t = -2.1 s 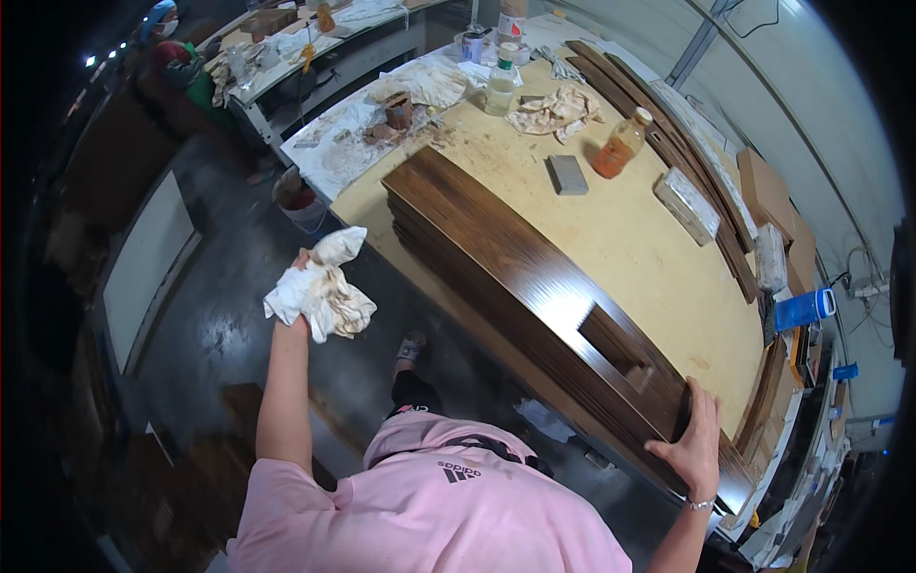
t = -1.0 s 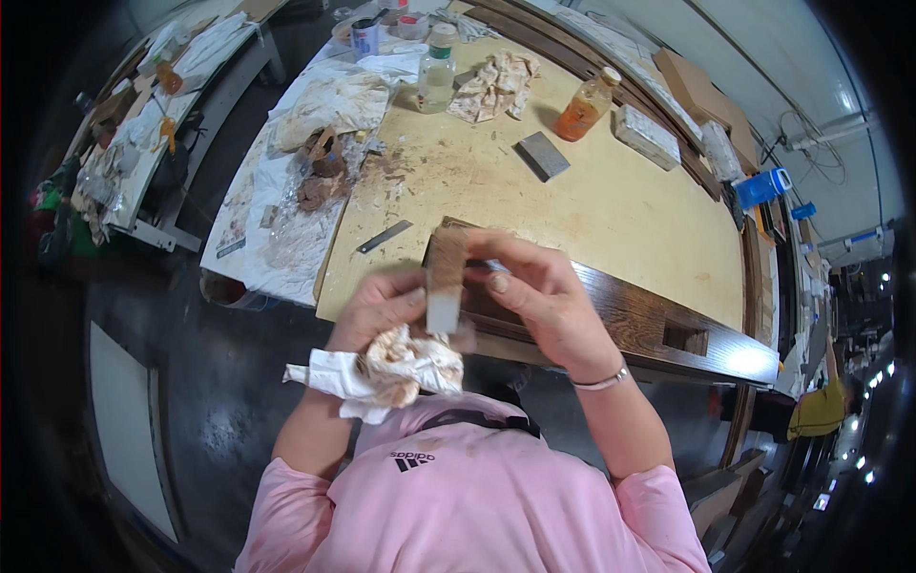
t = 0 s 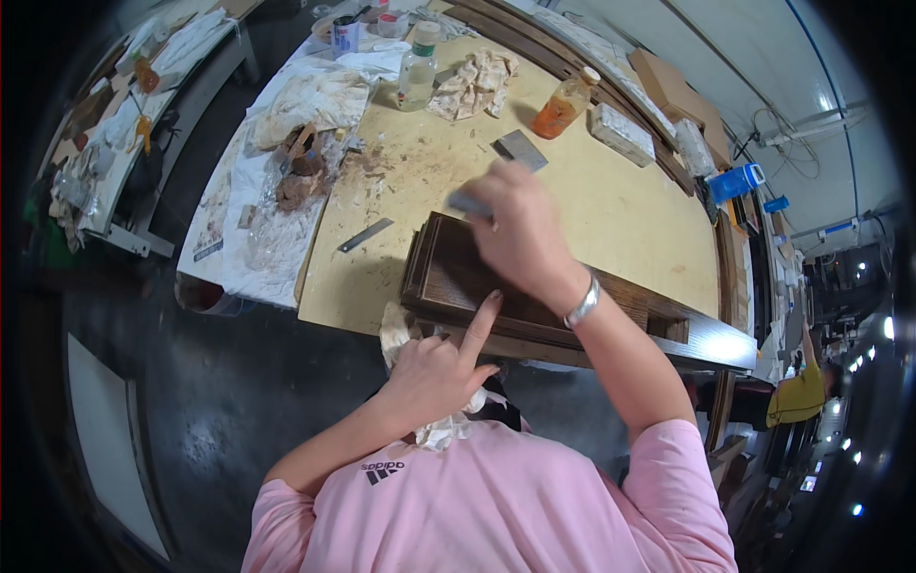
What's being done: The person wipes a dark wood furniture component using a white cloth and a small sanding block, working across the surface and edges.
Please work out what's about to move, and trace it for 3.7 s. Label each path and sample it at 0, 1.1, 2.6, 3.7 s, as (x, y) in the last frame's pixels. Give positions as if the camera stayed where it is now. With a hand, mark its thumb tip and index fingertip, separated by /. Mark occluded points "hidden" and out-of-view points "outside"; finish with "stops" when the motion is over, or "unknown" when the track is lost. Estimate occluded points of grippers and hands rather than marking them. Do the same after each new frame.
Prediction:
stained white cloth: (422, 380) (443, 395) (533, 277) (503, 258)
small gray sanding block: (469, 203) (649, 274) (747, 335) (733, 369)
left hand: (493, 371)/(489, 294) (454, 368)/(466, 287) (538, 291)/(535, 240) (506, 257)/(513, 218)
right hand: (474, 216)/(465, 201) (648, 276)/(655, 283) (747, 330)/(747, 334) (730, 368)/(736, 367)

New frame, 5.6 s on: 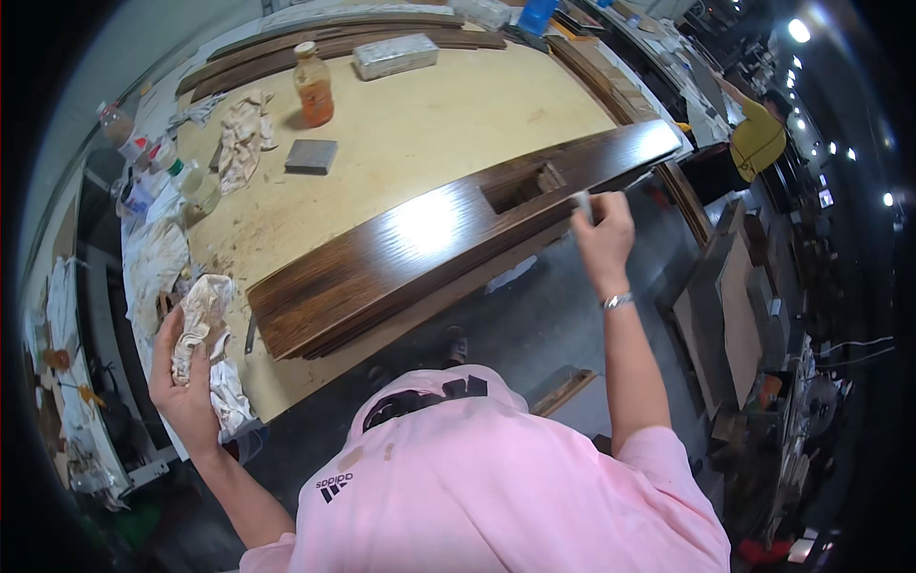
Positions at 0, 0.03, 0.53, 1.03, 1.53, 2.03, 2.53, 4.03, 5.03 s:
stained white cloth: (208, 344) (212, 327) (416, 198) (369, 239) (298, 280) (299, 279) (295, 307) (594, 183) (585, 186)
small gray sanding block: (582, 206) (602, 199) (477, 202) (204, 286) hidden hidden hidden hidden hidden
left hand: (202, 339)/(182, 303) (201, 331)/(180, 295) (453, 263)/(444, 193) (210, 297)/(196, 292) (300, 210)/(300, 195) (340, 221)/(330, 242) (340, 224)/(321, 250) (325, 227)/(305, 244) (318, 227)/(298, 248)
right hand: (574, 214)/(584, 209) (600, 202)/(609, 199) (495, 206)/(491, 173) (384, 282)/(382, 210) (321, 343)/(289, 327) (310, 354)/(291, 333) (338, 348)/(312, 335) (610, 161)/(612, 145) (589, 178)/(597, 177)

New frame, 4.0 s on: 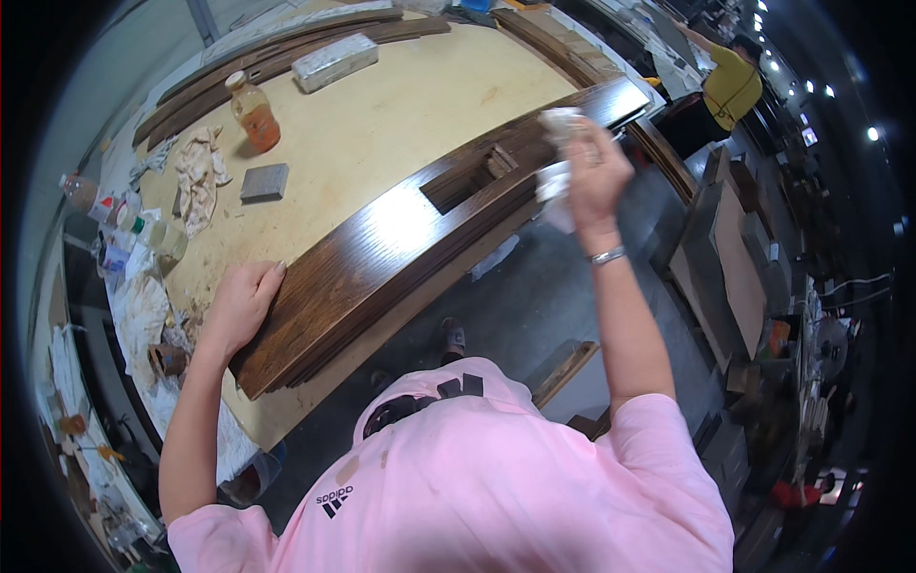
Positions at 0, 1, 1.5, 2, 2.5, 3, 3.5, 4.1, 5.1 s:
stained white cloth: (558, 165) (550, 167) (468, 210) (416, 273) (338, 233) (377, 202) (389, 245) (471, 309) (547, 148)
left hand: (280, 267)/(267, 286) (274, 268)/(261, 290) (278, 264)/(266, 284) (388, 284)/(384, 264) (209, 220)/(222, 194) (267, 199)/(289, 184) (236, 202)/(250, 190) (465, 287)/(476, 268) (395, 225)/(385, 183)
right hand: (572, 137)/(572, 118) (553, 158)/(562, 156) (477, 219)/(482, 214) (426, 220)/(413, 220) (530, 176)/(528, 167) (424, 251)/(394, 226) (500, 216)/(475, 217) (510, 292)/(497, 247) (553, 168)/(545, 151)

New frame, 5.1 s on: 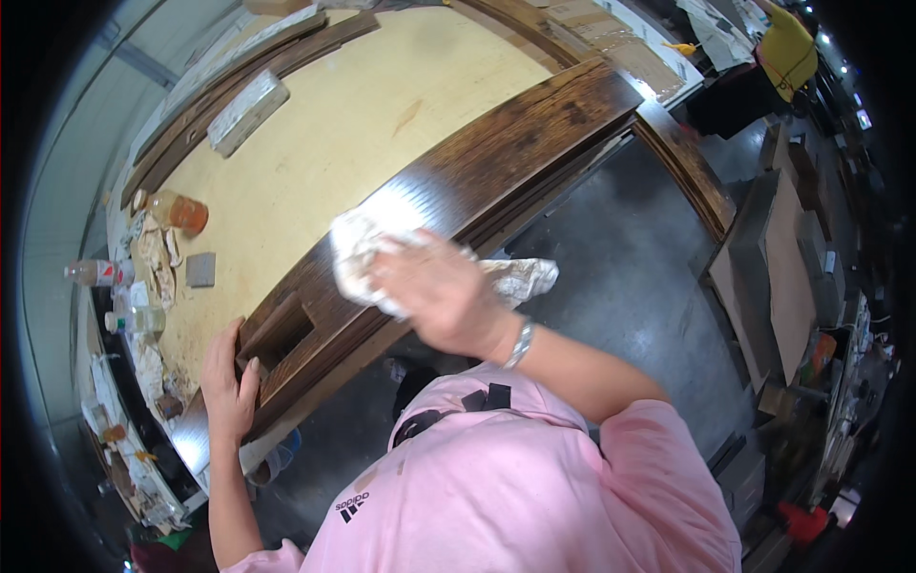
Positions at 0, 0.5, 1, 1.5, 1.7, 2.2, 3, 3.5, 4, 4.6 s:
stained white cloth: (386, 262) (563, 160) (583, 154) (611, 141) (556, 159) (565, 170) (625, 179) (631, 179) (641, 161) (645, 167)
right hand: (397, 292)/(379, 271) (575, 166)/(563, 144) (579, 130)/(595, 127) (618, 107)/(631, 110) (538, 155)/(551, 149) (542, 173)/(555, 167) (614, 141)/(626, 118) (635, 130)/(643, 120) (652, 105)/(659, 101) (636, 113)/(641, 104)

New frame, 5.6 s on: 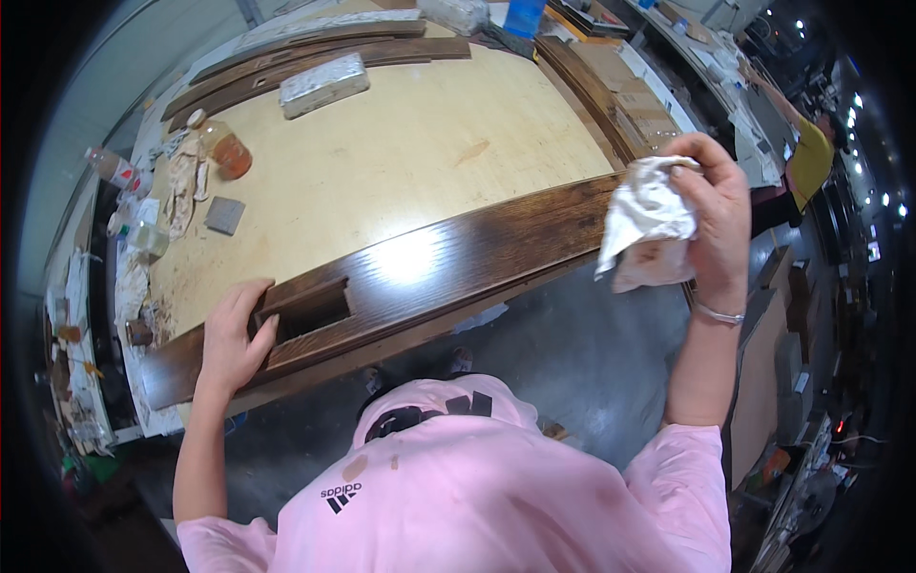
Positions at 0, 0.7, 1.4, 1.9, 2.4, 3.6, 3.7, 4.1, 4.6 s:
stained white cloth: (648, 222) (140, 392) (230, 331) (233, 319) (248, 201) (400, 238) (387, 242) (359, 258) (348, 269)
thin metal blade: hidden hidden hidden hidden hidden (190, 343) (156, 355) (206, 327) (243, 318)
dark wood panel with rectangular cutout: (305, 312) (325, 291) (321, 295) (342, 295) (340, 298) (347, 298) (344, 295) (328, 303) (322, 306)
left hand: (271, 321)/(266, 285) (141, 393)/(123, 373) (259, 353)/(254, 316) (258, 326)/(261, 304) (248, 240)/(239, 210) (184, 353)/(186, 348) (155, 369)/(155, 364) (198, 343)/(198, 332) (227, 331)/(229, 320)
right hand: (674, 170)/(665, 151) (320, 359)/(263, 275) (320, 349)/(273, 280) (360, 328)/(337, 264) (354, 332)/(331, 257) (404, 236)/(418, 224) (387, 229)/(400, 217) (363, 241)/(363, 223) (350, 254)/(354, 236)

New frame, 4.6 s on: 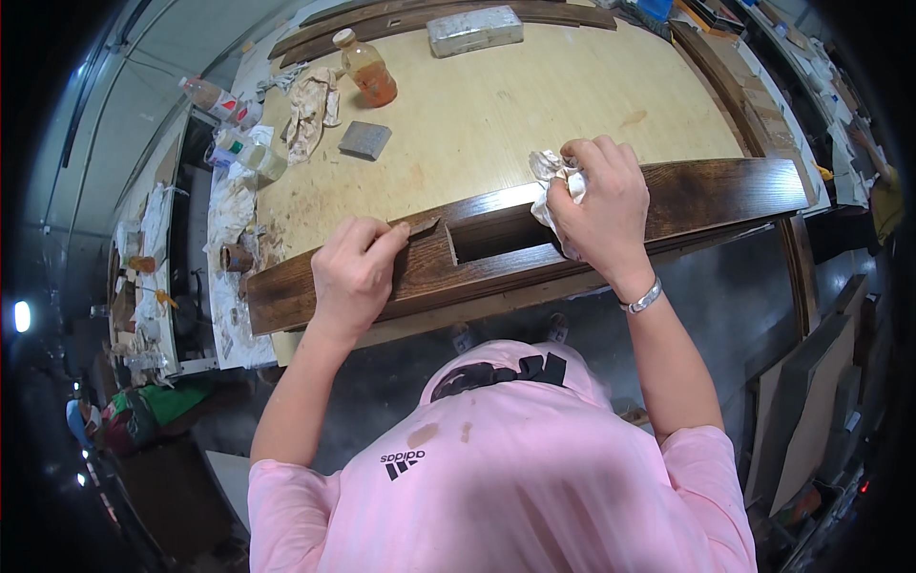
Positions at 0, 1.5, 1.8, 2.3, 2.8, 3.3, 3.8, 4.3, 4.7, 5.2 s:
stained white cloth: (558, 193) hidden (562, 190) (566, 186) (572, 188) (573, 182) (280, 261) (622, 188) (628, 137) (752, 171)
thin metal blade: (419, 231) (415, 274) (406, 274) (454, 276) (308, 274) (269, 287) hidden hidden hidden hidden
dark wood panel with rectangular cutout: (504, 233) hidden (515, 228) (517, 226) (528, 223) (535, 220) (517, 229) (529, 225) (537, 229) (439, 264)
left hand: (393, 244)/(403, 230) (394, 286)/(402, 282) (385, 287)/(389, 279) (423, 291)/(435, 279) (300, 286)/(299, 283) (269, 299)/(266, 293) (269, 252)/(279, 237) (268, 255)/(282, 244) (265, 262)/(273, 246) (337, 255)/(330, 246)

